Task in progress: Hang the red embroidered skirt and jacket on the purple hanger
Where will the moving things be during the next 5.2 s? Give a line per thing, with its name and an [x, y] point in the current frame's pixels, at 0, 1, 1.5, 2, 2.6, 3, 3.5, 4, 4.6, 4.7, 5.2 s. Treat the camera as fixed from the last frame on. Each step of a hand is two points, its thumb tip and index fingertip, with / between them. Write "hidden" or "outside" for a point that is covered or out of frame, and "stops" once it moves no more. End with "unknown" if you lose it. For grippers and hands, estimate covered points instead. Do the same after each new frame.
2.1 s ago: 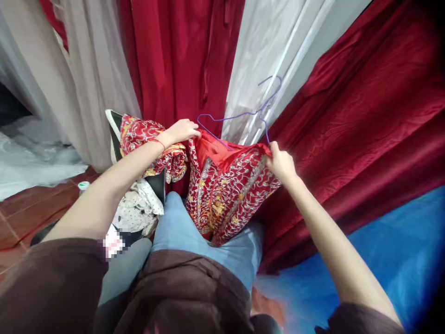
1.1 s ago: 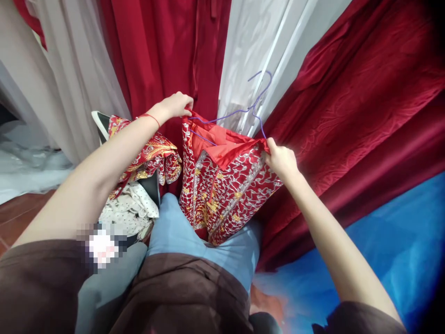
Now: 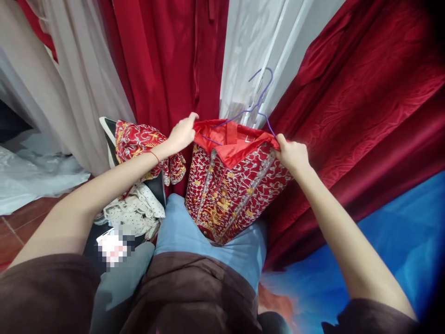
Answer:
red embroidered skirt: [231, 186] [229, 186] [230, 189] [234, 182] [239, 182] [241, 182] [244, 180] [241, 181] stops
purple wire hanger: [252, 112] [251, 112] [254, 115] [260, 103] [257, 114] stops
left hand: [191, 132]/[197, 118] [205, 118]/[203, 115] [222, 132]/[214, 139] [232, 138]/[222, 139] [227, 142]/[219, 145] stops
right hand: [275, 147]/[277, 139] [273, 149]/[275, 143] [240, 148]/[229, 142] [234, 128]/[233, 128] [225, 168]/[223, 170] [208, 178]/[210, 181] [212, 174]/[211, 178] [212, 172]/[214, 178] stops

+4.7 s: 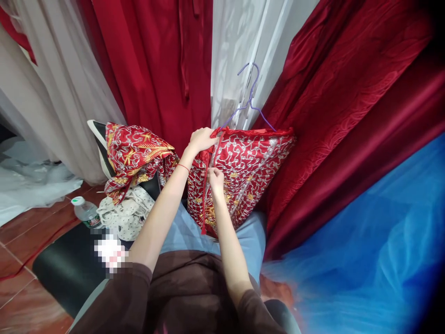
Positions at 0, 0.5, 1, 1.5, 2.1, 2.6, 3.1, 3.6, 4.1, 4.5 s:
red embroidered skirt: [235, 176] [236, 175] [235, 180] [235, 178] [228, 183] [230, 179] [230, 178] [228, 180] [229, 178] [235, 176]
left hand: [222, 136]/[214, 141] [223, 136]/[214, 141] [221, 137]/[214, 141] [222, 138]/[214, 141] [203, 149]/[209, 146] [214, 141]/[209, 135] [218, 129]/[211, 136] [220, 136]/[226, 130] [226, 123]/[218, 141] [225, 129]/[217, 145]
right hand: [209, 168]/[207, 171] [209, 168]/[210, 172] [210, 166]/[208, 171] [208, 170]/[207, 172] [232, 157]/[243, 148] [231, 139]/[228, 134] [219, 144]/[218, 126] [223, 115]/[224, 126] [212, 95]/[217, 89] [218, 171]/[216, 174]

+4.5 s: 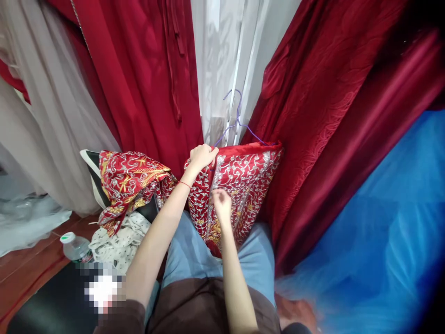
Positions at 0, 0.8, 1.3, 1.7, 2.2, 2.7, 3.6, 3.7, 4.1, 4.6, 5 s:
left hand: [217, 146]/[212, 162] [218, 149]/[214, 163] [215, 149]/[212, 163] [215, 148]/[211, 161] [208, 149]/[208, 153] [206, 191]/[206, 188] [212, 193]/[211, 192] [211, 193]/[211, 192] [207, 190]/[205, 189] [207, 189]/[204, 190] [181, 179]/[182, 180]
right hand: [215, 188]/[214, 190] [211, 191]/[214, 194] [210, 189]/[209, 192] [210, 187]/[211, 189] [210, 189]/[210, 191] [207, 188]/[207, 193] [216, 148]/[213, 153] [217, 148]/[214, 153] [207, 137]/[212, 141] [210, 145]/[212, 144] [215, 190]/[211, 187]

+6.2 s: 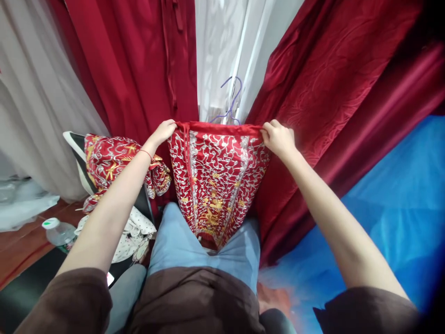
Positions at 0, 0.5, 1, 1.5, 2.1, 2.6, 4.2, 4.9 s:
left hand: [174, 126]/[177, 129] [196, 142]/[191, 146] [192, 187]/[193, 193] [195, 191]/[196, 191] [187, 191]/[189, 190] [190, 194]/[194, 194] [190, 194]/[193, 196] unknown
right hand: [264, 129]/[263, 129] [199, 156]/[202, 152] [195, 193]/[193, 199] [198, 196]/[197, 202] [193, 203]/[188, 202] [188, 179]/[186, 178] [191, 180]/[195, 178] [267, 134]/[259, 136]

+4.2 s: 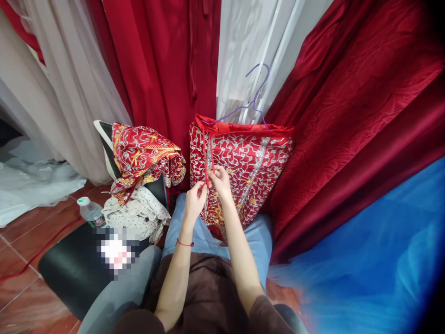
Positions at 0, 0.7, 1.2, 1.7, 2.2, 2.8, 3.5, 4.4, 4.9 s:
right hand: [209, 171]/[211, 169] [293, 127]/[282, 130] [221, 144]/[221, 142] [210, 128]/[211, 133] [222, 133]/[225, 134] [212, 128]/[208, 127] [216, 130]/[214, 130] [231, 130]/[229, 128] [274, 142]/[276, 135]

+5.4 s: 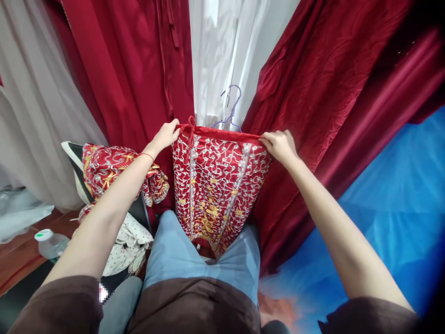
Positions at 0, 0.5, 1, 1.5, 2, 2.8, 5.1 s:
red embroidered skirt: [217, 187] [212, 191] [206, 195] [206, 195] [206, 195] [218, 166] [215, 183]
red embroidered jacket: [120, 174] [120, 174] [111, 183] [128, 168] [173, 195] [166, 174] [210, 131]
left hand: [180, 130]/[180, 132] [158, 153]/[153, 149] [147, 148]/[143, 157] [146, 132]/[142, 119] [147, 124]/[147, 122] [155, 117]/[151, 117] unknown
right hand: [261, 139]/[261, 141] [247, 150]/[251, 141] [133, 181]/[126, 175] [163, 134]/[166, 134] [187, 163]/[192, 164] [190, 151]/[197, 153] [224, 140]/[222, 144]

